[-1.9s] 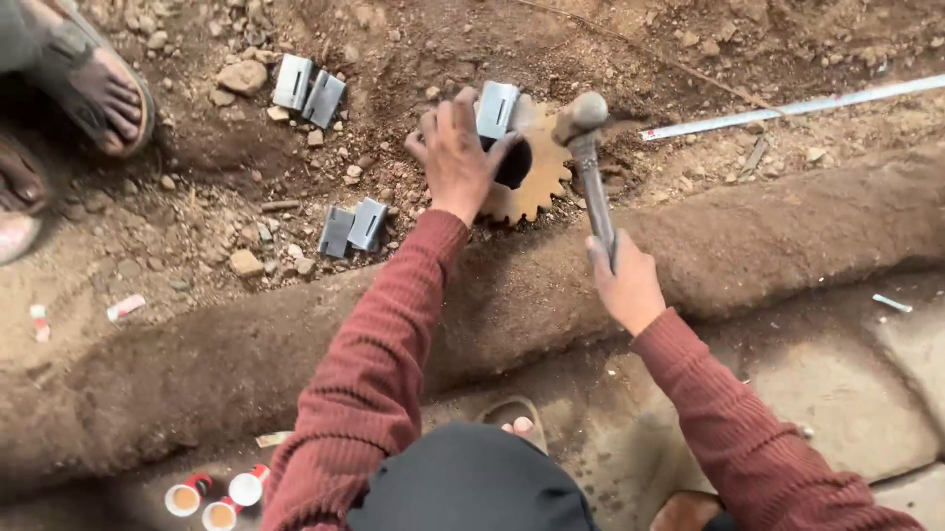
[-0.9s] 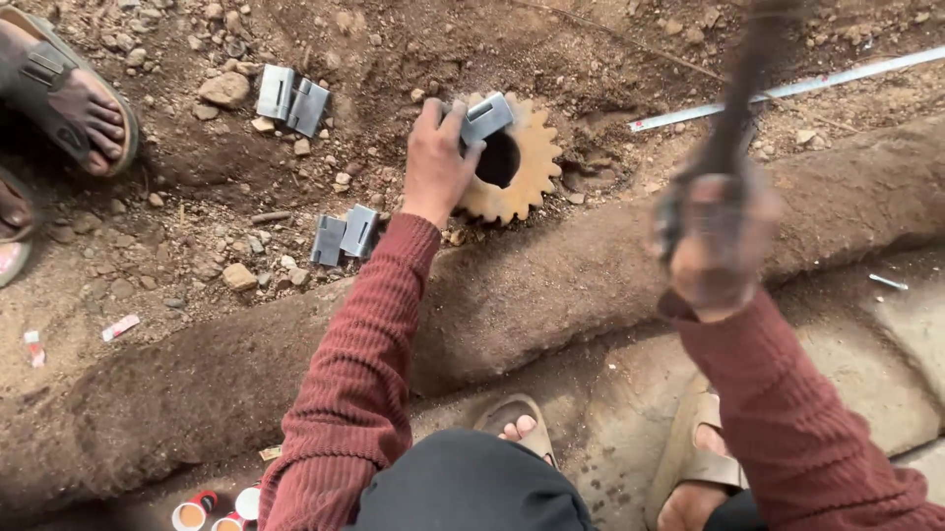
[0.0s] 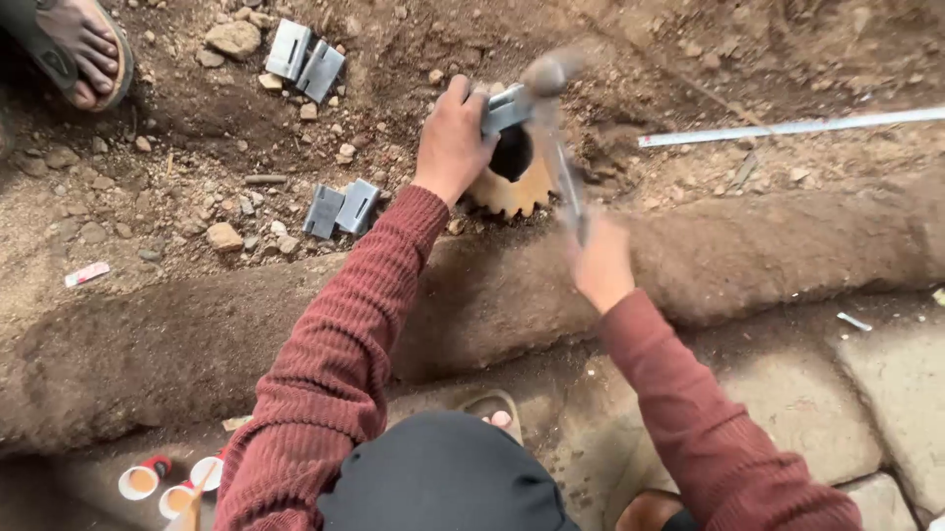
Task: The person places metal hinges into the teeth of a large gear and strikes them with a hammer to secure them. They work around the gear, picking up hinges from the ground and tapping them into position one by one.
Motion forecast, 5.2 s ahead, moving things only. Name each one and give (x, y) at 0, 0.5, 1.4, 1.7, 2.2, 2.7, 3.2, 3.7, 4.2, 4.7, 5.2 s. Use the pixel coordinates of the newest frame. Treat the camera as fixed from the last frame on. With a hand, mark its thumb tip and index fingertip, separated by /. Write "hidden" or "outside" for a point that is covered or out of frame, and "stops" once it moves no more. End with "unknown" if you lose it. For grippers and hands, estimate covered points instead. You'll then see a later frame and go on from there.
metal-handled hammer: (560, 159) (855, 196) (574, 150) (848, 158) (575, 190) (607, 210) (607, 221) (602, 222) (622, 195) (595, 139) (583, 147)
folded steel hinge: (503, 109) (506, 106) (503, 114) (505, 105) (507, 109) (516, 151) (537, 219) (505, 154) (529, 96) (525, 87) (529, 81)
left hand: (491, 133)/(484, 96) (489, 129)/(485, 95) (481, 130)/(480, 102) (481, 129)/(478, 108) (489, 130)/(486, 94) (524, 183)/(510, 128) (537, 230)/(544, 185) (524, 166)/(505, 134) (524, 130)/(511, 74) (511, 118)/(500, 78) (514, 117)/(504, 82)
right hand: (574, 218)/(573, 223) (625, 191)/(617, 209) (576, 211)/(581, 227) (744, 176)/(706, 169) (577, 239)/(593, 256) (588, 264)/(594, 268) (568, 254)/(580, 225) (586, 274)/(613, 229) (611, 223)/(605, 225) (592, 185)/(581, 193) (575, 192)/(577, 209)

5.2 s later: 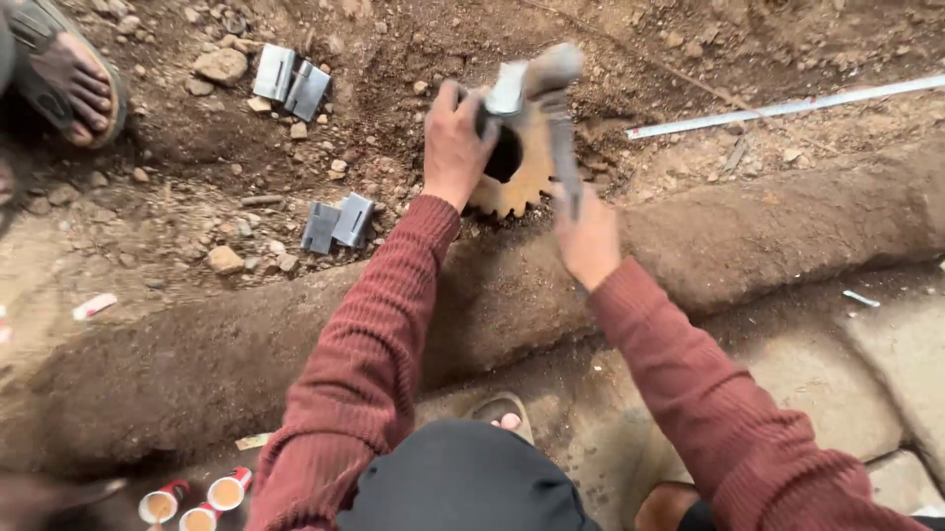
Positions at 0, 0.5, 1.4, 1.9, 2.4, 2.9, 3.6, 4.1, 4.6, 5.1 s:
metal-handled hammer: (563, 150) (633, 175) (597, 214) (594, 215) (576, 137) (696, 86) (606, 101) (574, 189) (572, 209) (504, 247)
folded steel hinge: (505, 90) (500, 75) (500, 76) (494, 102) (489, 105) (489, 102) (487, 106) (480, 93) (497, 96) (532, 204)
left hand: (493, 126)/(481, 93) (469, 84)/(462, 66) (485, 65)/(494, 43) (467, 106)/(472, 98) (487, 135)/(469, 91) (488, 126)/(466, 83) (480, 132)/(460, 97) (482, 128)/(456, 100) (483, 114)/(474, 85) (524, 234)/(509, 180)
right hand: (558, 195)/(562, 211) (638, 205)/(633, 230) (601, 250)/(622, 261) (588, 258)/(599, 269) (578, 181)/(572, 196) (658, 141)/(631, 140) (613, 147)/(593, 178) (581, 228)/(582, 251) (573, 244)/(576, 263) (606, 241)/(622, 220)

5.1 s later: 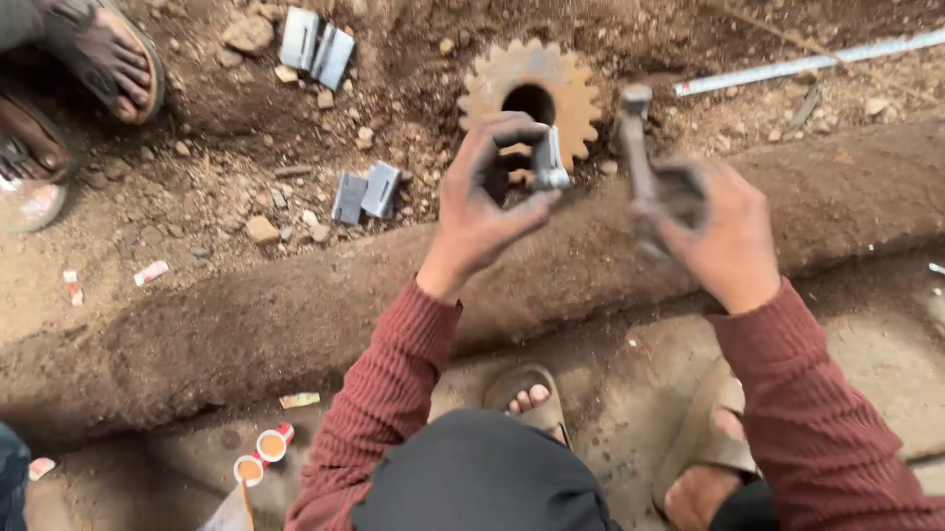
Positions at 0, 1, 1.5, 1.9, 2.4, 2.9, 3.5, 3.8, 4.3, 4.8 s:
metal-handled hammer: (639, 162) (639, 162) (639, 162) (639, 162) (573, 192) (592, 180) (595, 181) (607, 175) (660, 98) (635, 17)
folded steel hinge: (551, 159) (503, 278) (448, 236) (244, 31) stops
folded steel hinge: (381, 189) (381, 189) (381, 189) (381, 189) (411, 178) (452, 183) (452, 180) (439, 175) (526, 50) (522, 52)
left hand: (549, 192)/(534, 133) (520, 278)/(507, 235) (473, 226)/(455, 193) (326, 143)/(312, 130) (399, 187)/(384, 166) (478, 200)/(425, 151) (465, 199)/(426, 159) (453, 191)/(420, 163) (518, 87)/(506, 45) (512, 85)/(494, 47)
right hand: (645, 198)/(666, 173) (534, 251)/(531, 221) (521, 284)/(522, 208) (568, 237)/(577, 187) (530, 241)/(539, 236) (571, 227)/(573, 223) (573, 226)/(581, 194) (607, 200)/(601, 191) (632, 163)/(642, 153) (625, 88)/(618, 98)

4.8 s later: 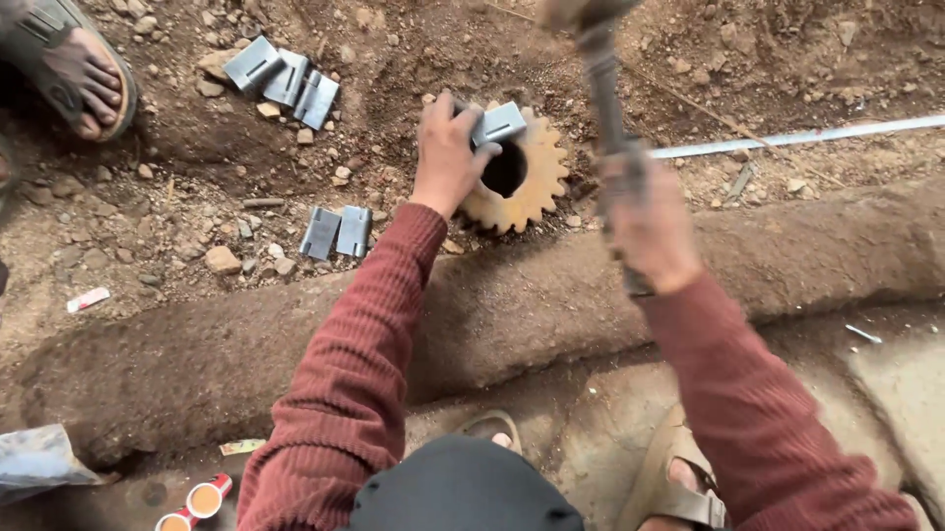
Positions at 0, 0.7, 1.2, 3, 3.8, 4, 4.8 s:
metal-handled hammer: (608, 111) (752, 73) (616, 193) (557, 191) (635, 145) (771, 206) (560, 189)
left hand: (493, 153)/(478, 118) (490, 146)/(463, 55) (501, 152)/(474, 79) (484, 145)/(464, 130) (483, 161)/(467, 136) stops
right hand: (599, 168)/(592, 176) (691, 108)/(657, 130) (615, 231)/(604, 261) (561, 216)/(561, 242) (622, 207)/(607, 240) (690, 224)/(652, 206) (557, 237)/(557, 256)

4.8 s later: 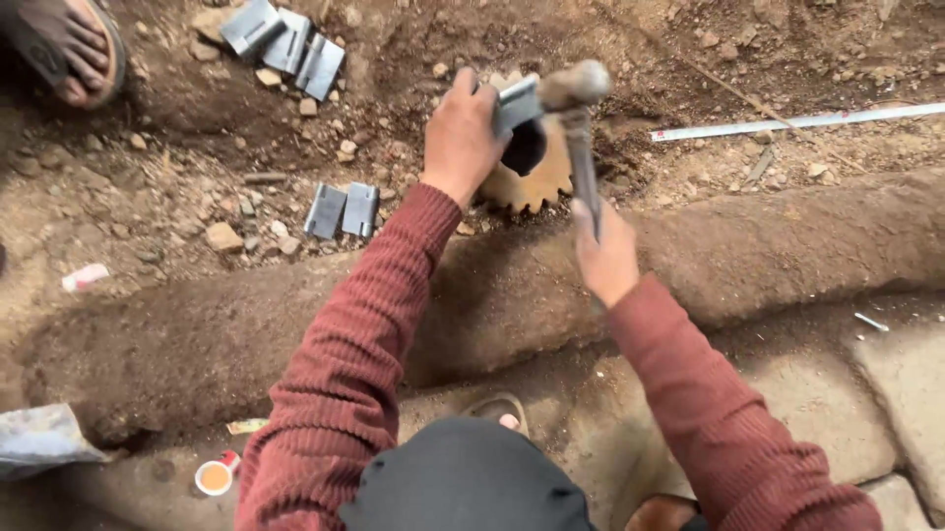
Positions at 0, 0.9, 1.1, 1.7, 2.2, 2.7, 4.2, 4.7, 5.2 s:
metal-handled hammer: (582, 165) (583, 287) (583, 287) (583, 287) (600, 222) (602, 169) (623, 169) (596, 216) (615, 168)
folded steel hinge: (517, 105) (555, 262) (545, 272) (524, 152) (499, 97) (501, 107) (493, 113) (495, 105) (509, 105)
left hand: (499, 132)/(487, 108) (562, 301)/(557, 243) (545, 308)/(547, 257) (525, 181)/(525, 138) (495, 132)/(468, 85) (494, 137)/(472, 101) (492, 142)/(467, 115) (453, 102)/(521, 77) (505, 131)/(494, 65)
right hand: (575, 215)/(574, 235) (555, 292)/(582, 231) (545, 291)/(553, 240) (571, 227)/(584, 179) (591, 232)/(588, 230) (584, 205)/(591, 196) (596, 209)/(614, 201) (588, 255)/(605, 260) (599, 224)/(598, 236)

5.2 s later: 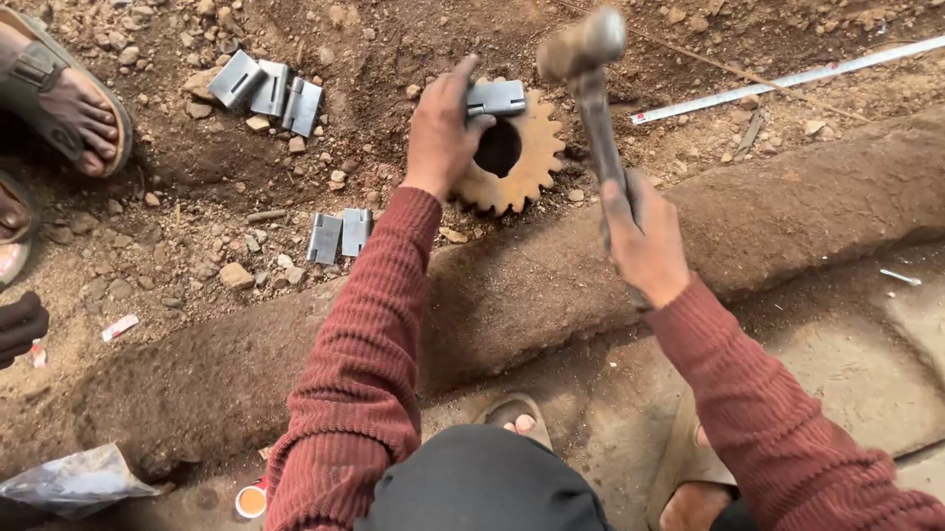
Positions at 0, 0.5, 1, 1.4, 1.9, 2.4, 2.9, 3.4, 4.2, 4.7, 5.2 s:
metal-handled hammer: (601, 140) (704, 73) (654, 93) (634, 145) (653, 187) (556, 188) (556, 188) (556, 188) (556, 188) (556, 188) (566, 211)
folded steel hinge: (495, 99) (490, 99) (493, 73) (485, 59) (485, 59) (469, 51) (521, 26) (498, 87) (515, 161) (483, 108) (469, 123)
left hand: (491, 123)/(469, 61) (483, 120)/(442, 33) (488, 106)/(443, 34) (488, 120)/(462, 52) (473, 112)/(444, 57) (456, 101)/(434, 60) (455, 102)/(436, 23) (479, 100)/(472, 69) (481, 183)/(469, 183) (487, 138)/(470, 98) (465, 132)/(454, 114)
right hand: (592, 198)/(596, 211) (666, 103)/(637, 120) (629, 123)/(617, 140) (636, 200)/(640, 190) (573, 143)/(573, 98) (475, 42)/(450, 27) (562, 12)/outside (497, 81)/(511, 52) (541, 146)/(546, 128) (509, 144)/(506, 132) (569, 209)/(577, 183)

